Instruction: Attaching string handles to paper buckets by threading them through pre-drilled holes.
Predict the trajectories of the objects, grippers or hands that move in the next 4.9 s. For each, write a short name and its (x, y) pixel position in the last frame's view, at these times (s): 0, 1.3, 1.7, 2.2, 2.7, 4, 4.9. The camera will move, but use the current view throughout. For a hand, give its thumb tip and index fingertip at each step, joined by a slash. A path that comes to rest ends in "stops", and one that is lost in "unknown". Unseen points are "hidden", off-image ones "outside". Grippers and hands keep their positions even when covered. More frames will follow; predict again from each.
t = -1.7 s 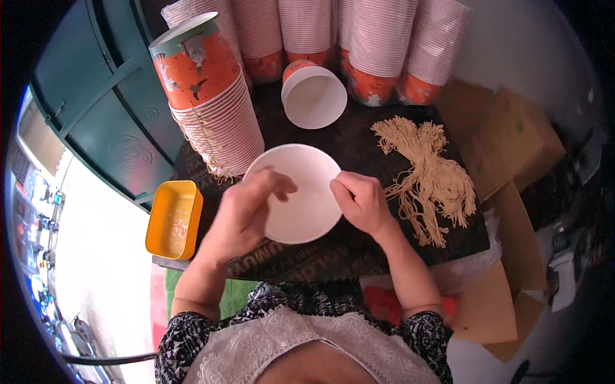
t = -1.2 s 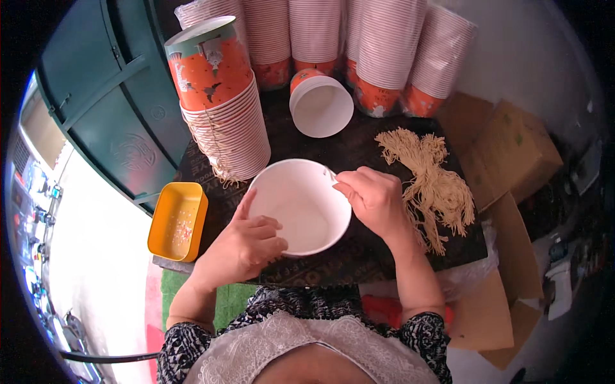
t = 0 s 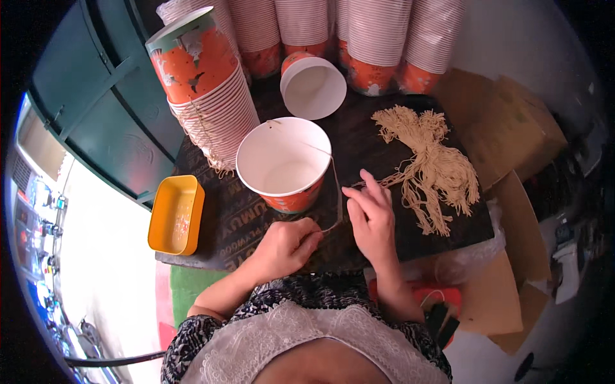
orange and green paper bucket: (284, 166) (284, 166) (284, 166) (284, 166) (284, 166) (286, 161) (270, 174)
beige twine string: (335, 173) (334, 161) (335, 161) (333, 160) (331, 163) (333, 158) (316, 158)
left hand: (319, 237)/(317, 237) (277, 216)/(279, 216) (266, 209)/(269, 213) (286, 214)/(287, 203) (297, 212)/(294, 213) (282, 182)/(288, 172) (289, 184)/(286, 185)
right hand: (358, 200)/(351, 190) (312, 207)/(319, 214) (309, 204)/(316, 209) (313, 210)/(317, 215) (306, 218)/(308, 220) (308, 196)/(312, 196) (317, 197)/(321, 188)

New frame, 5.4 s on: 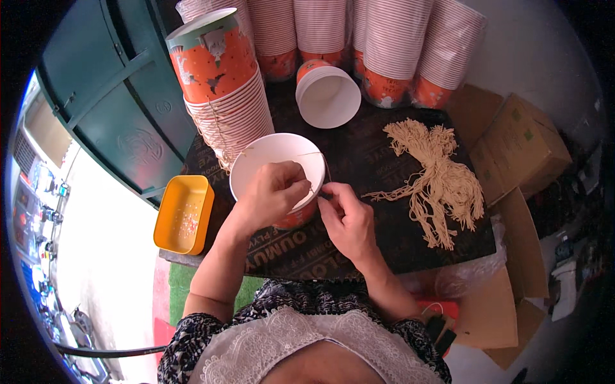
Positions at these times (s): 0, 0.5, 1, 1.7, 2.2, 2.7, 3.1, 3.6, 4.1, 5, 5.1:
orange and green paper bucket: (280, 179) (285, 177) (289, 175) (290, 177) (290, 177) stops
beige twine string: (325, 163) (327, 161) (333, 161) (340, 174) (331, 173) (329, 173) (330, 176) (327, 176) (327, 178) (326, 183) (326, 183)
left hand: (305, 186)/(302, 190) (316, 188)/(314, 188) (325, 194)/(325, 196) (324, 185)/(319, 183) (328, 190)/(326, 188) (326, 191)/(323, 190) (326, 190)/(323, 189) (325, 191)/(318, 187) (323, 186)/(320, 179) (321, 188)/(318, 183) (321, 188)/(319, 184)
right hand: (320, 203)/(324, 191) (324, 191)/(322, 191) (328, 190)/(323, 186) (342, 200)/(342, 193) (341, 176)/(335, 161) (349, 170)/(344, 163) (334, 186)/(336, 179) (337, 186)/(335, 181) (335, 184)/(332, 177) (337, 191)/(338, 187) (337, 193)/(338, 188)

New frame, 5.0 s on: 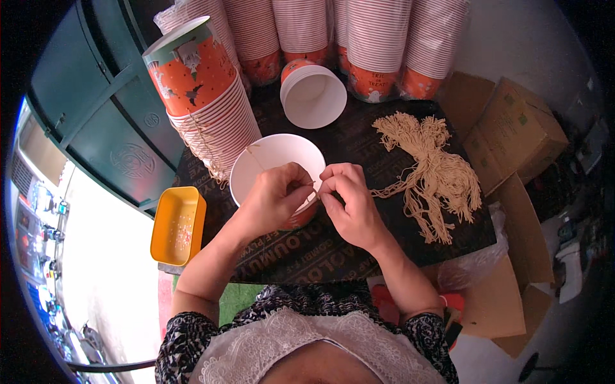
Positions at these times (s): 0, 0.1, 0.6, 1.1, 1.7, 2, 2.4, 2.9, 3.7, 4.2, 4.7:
beige twine string: (313, 186) (314, 187) (314, 189) (313, 197) (306, 195) (317, 191) (315, 197) (303, 181) (303, 176) stops
left hand: (309, 192)/(306, 187) (309, 192)/(306, 188) (309, 193)/(307, 190) (305, 183)/(302, 186) (297, 178)/(291, 173) (317, 189)/(314, 189) (312, 200)/(309, 195) (300, 214)/(295, 210) (307, 217)/(304, 210) stops
right hand: (325, 194)/(325, 190) (325, 196)/(326, 191) (324, 197)/(323, 190) (329, 210)/(331, 209) (325, 213)/(329, 209) (317, 208)/(320, 203) (321, 205)/(324, 204) (321, 201)/(322, 200) (316, 204)/(322, 200) (323, 207)/(325, 201) (317, 210)/(317, 207)

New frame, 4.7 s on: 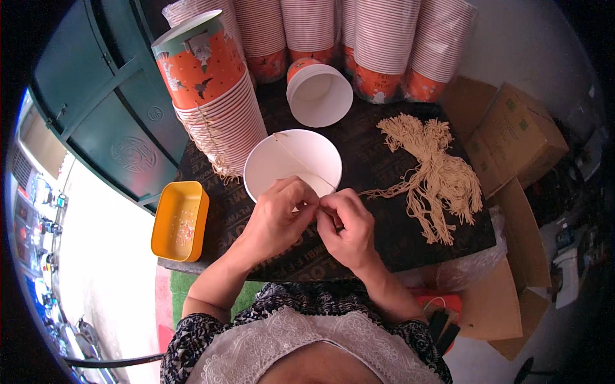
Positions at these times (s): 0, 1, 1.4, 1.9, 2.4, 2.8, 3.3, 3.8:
orange and green paper bucket: (292, 174) (294, 174) (295, 173) (299, 177) (301, 176) (321, 170) (308, 158) (182, 165)
beige twine string: (312, 173) (316, 173) (319, 177) (335, 188) (334, 191) (333, 151) hidden hidden
left hand: (311, 209)/(309, 203) (318, 214)/(315, 201) (312, 208)/(309, 203) (299, 206)/(299, 205) (297, 204)/(295, 204) (266, 194)/(249, 171) (279, 235)/(259, 227) (151, 240)/(146, 239)
right hand: (323, 207)/(323, 204) (325, 204)/(324, 205) (327, 205)/(329, 200) (333, 217)/(338, 216) (331, 224)/(334, 220) (345, 198)/(349, 191) (357, 200)/(352, 209) (306, 230)/(316, 193)

